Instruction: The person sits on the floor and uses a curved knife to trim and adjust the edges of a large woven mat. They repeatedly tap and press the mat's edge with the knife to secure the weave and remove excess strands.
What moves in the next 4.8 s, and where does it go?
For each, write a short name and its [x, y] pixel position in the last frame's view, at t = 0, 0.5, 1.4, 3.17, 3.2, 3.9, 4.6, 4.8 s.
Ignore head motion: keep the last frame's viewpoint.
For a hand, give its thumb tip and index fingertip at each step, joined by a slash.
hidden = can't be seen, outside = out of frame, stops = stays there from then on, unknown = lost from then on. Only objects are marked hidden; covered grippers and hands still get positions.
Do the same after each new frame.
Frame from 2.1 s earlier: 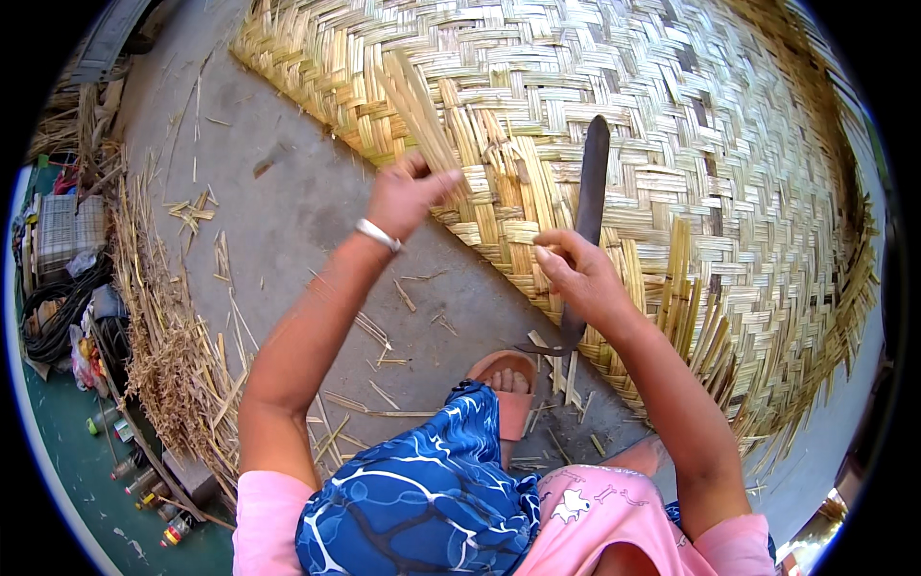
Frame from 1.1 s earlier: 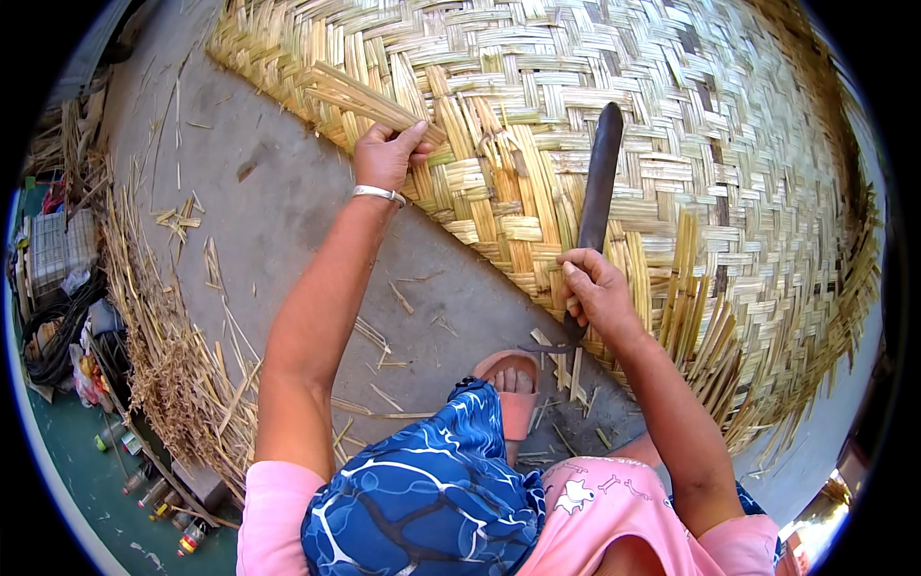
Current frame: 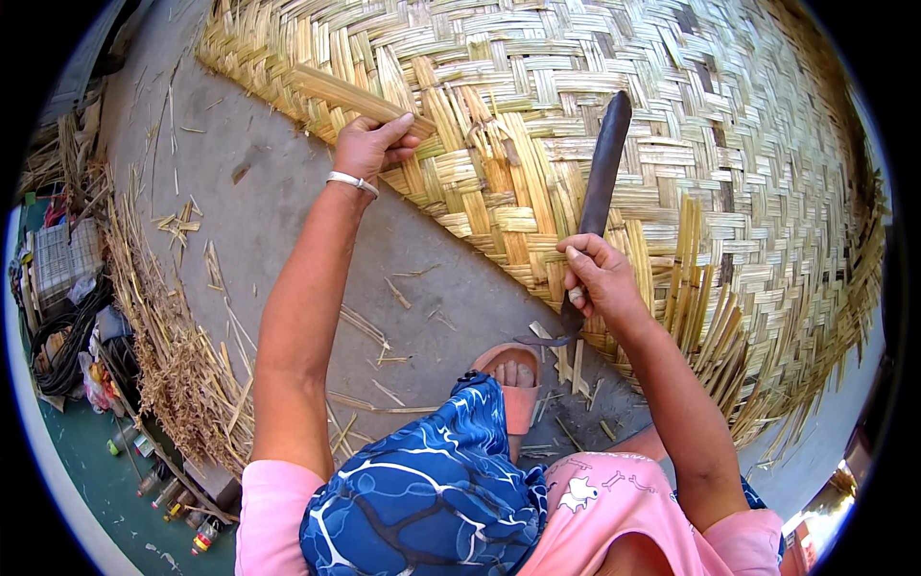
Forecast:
bunch of flat reed strips: [363, 101] [355, 120] [364, 97] [393, 76] [393, 76] [407, 70] [399, 62] [403, 59]
left hand: [407, 117]/[405, 119] [402, 127]/[401, 125] [409, 116]/[404, 123] [426, 116]/[415, 118] [426, 117]/[415, 119] [410, 42]/[400, 47] [414, 52]/[408, 58] [411, 51]/[406, 58]

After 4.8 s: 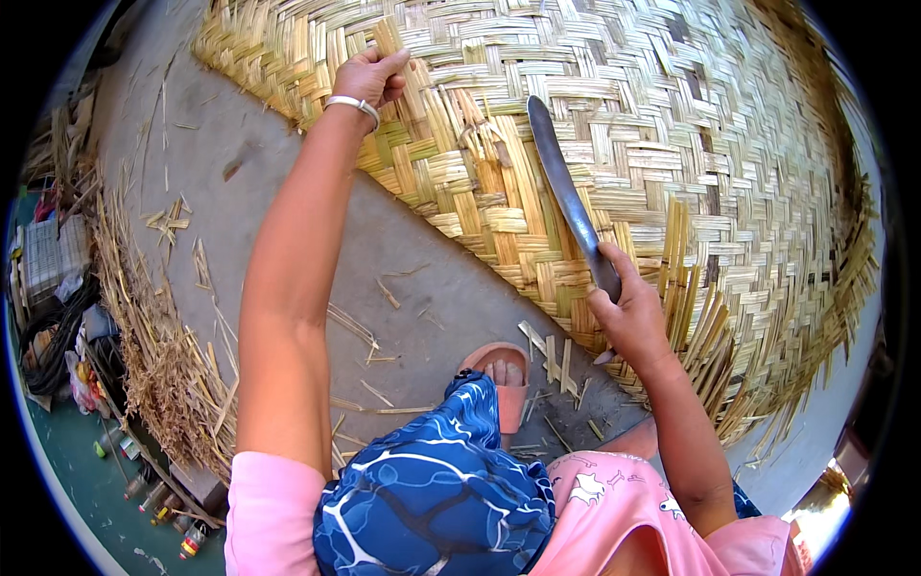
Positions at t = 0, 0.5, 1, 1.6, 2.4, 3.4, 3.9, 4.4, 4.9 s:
curved dark metal knife: [578, 222] [494, 152] [461, 108] [457, 108] [460, 110] [473, 125] [491, 123] [793, 316] [775, 463]
bunch of flat reed strips: [399, 60] [394, 72] [405, 99] [414, 105] [409, 104] hidden hidden hidden hidden
left hand: [406, 53]/[401, 60] [398, 61]/[393, 77] [404, 63]/[387, 76] [412, 69]/[401, 81] [415, 79]/[386, 97] [315, 84]/[335, 91] [312, 87]/[332, 98] [329, 73]/[338, 89] [666, 198]/[667, 195]
right hand: [598, 293]/[605, 249] [532, 209]/[525, 185] [489, 134]/[498, 136] [476, 140]/[486, 141] [498, 152]/[499, 153] [508, 159]/[503, 126] [538, 209]/[537, 151] [782, 362]/[785, 308] [761, 470]/[783, 456]

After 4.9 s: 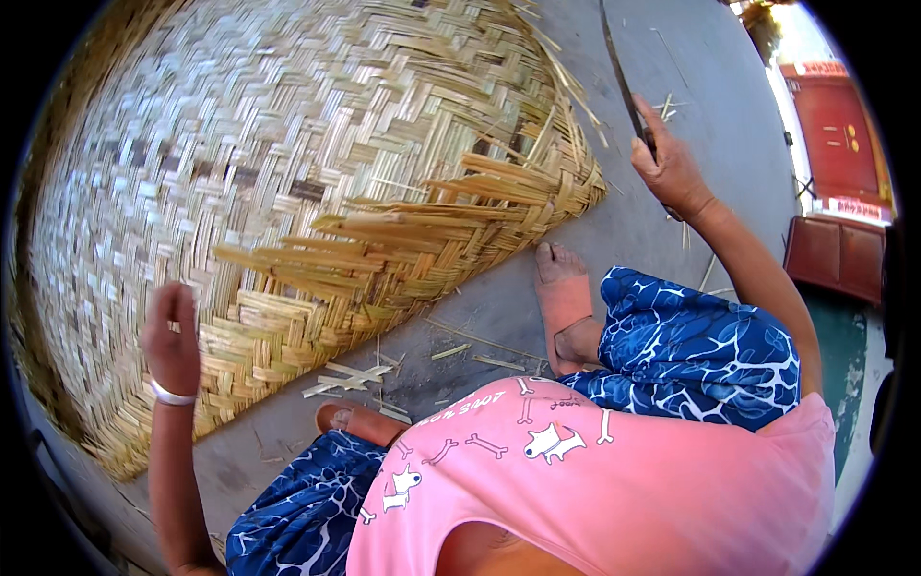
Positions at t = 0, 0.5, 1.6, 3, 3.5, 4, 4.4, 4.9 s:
curved dark metal knife: [635, 112] [506, 68] [492, 110] [552, 110] [472, 151] [492, 141] [531, 147] [411, 278]
left hand: [185, 303]/[186, 297] [511, 250]/[532, 218] [509, 279]/[528, 238] [509, 213]/[512, 181] [521, 231]/[507, 227] [494, 198]/[477, 189] [491, 231]/[495, 191] [261, 270]/[259, 264]
right hand: [633, 142]/[632, 94] [559, 127]/[536, 82] [553, 156]/[520, 116] [610, 166]/[582, 121] [540, 160]/[508, 132] [556, 153]/[520, 127] [617, 186]/[566, 150] [541, 281]/[461, 262]

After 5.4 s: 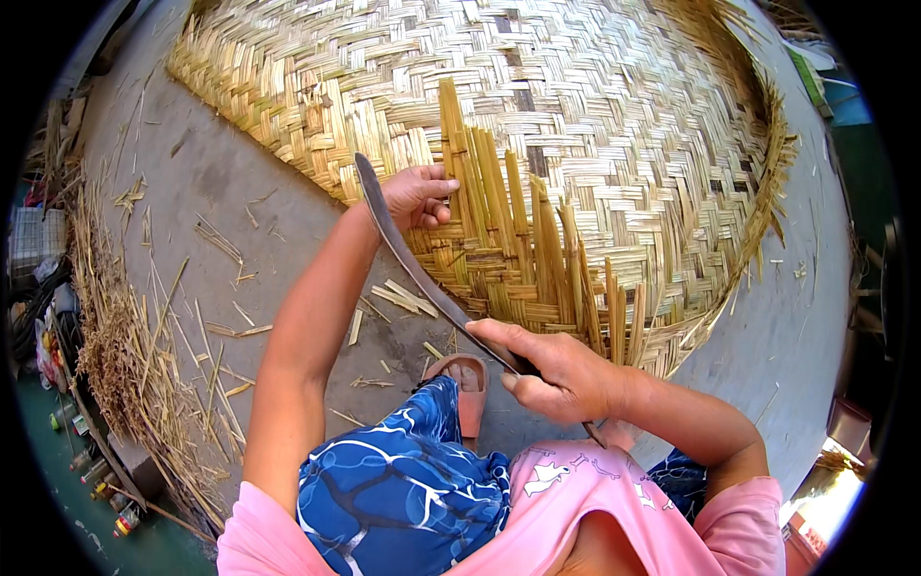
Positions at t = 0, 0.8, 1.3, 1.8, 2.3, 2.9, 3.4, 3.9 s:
curved dark metal knife: [443, 302] [480, 215] [470, 201] [470, 200] [511, 319] [538, 265] [520, 188] [515, 184]
left hand: [456, 181]/[461, 184] [435, 161]/[431, 175] [439, 161]/[431, 175] [443, 169]/[420, 184] [456, 161]/[450, 162] [451, 127]/[443, 116] [426, 126]/[430, 122] [477, 204]/[468, 206]
right hand: [517, 382]/[478, 320] [504, 254]/[502, 232] [476, 239]/[484, 227] [478, 251]/[491, 239] [576, 400]/[551, 345] [603, 299]/[574, 267] [556, 222]/[544, 192] [542, 212]/[531, 189]

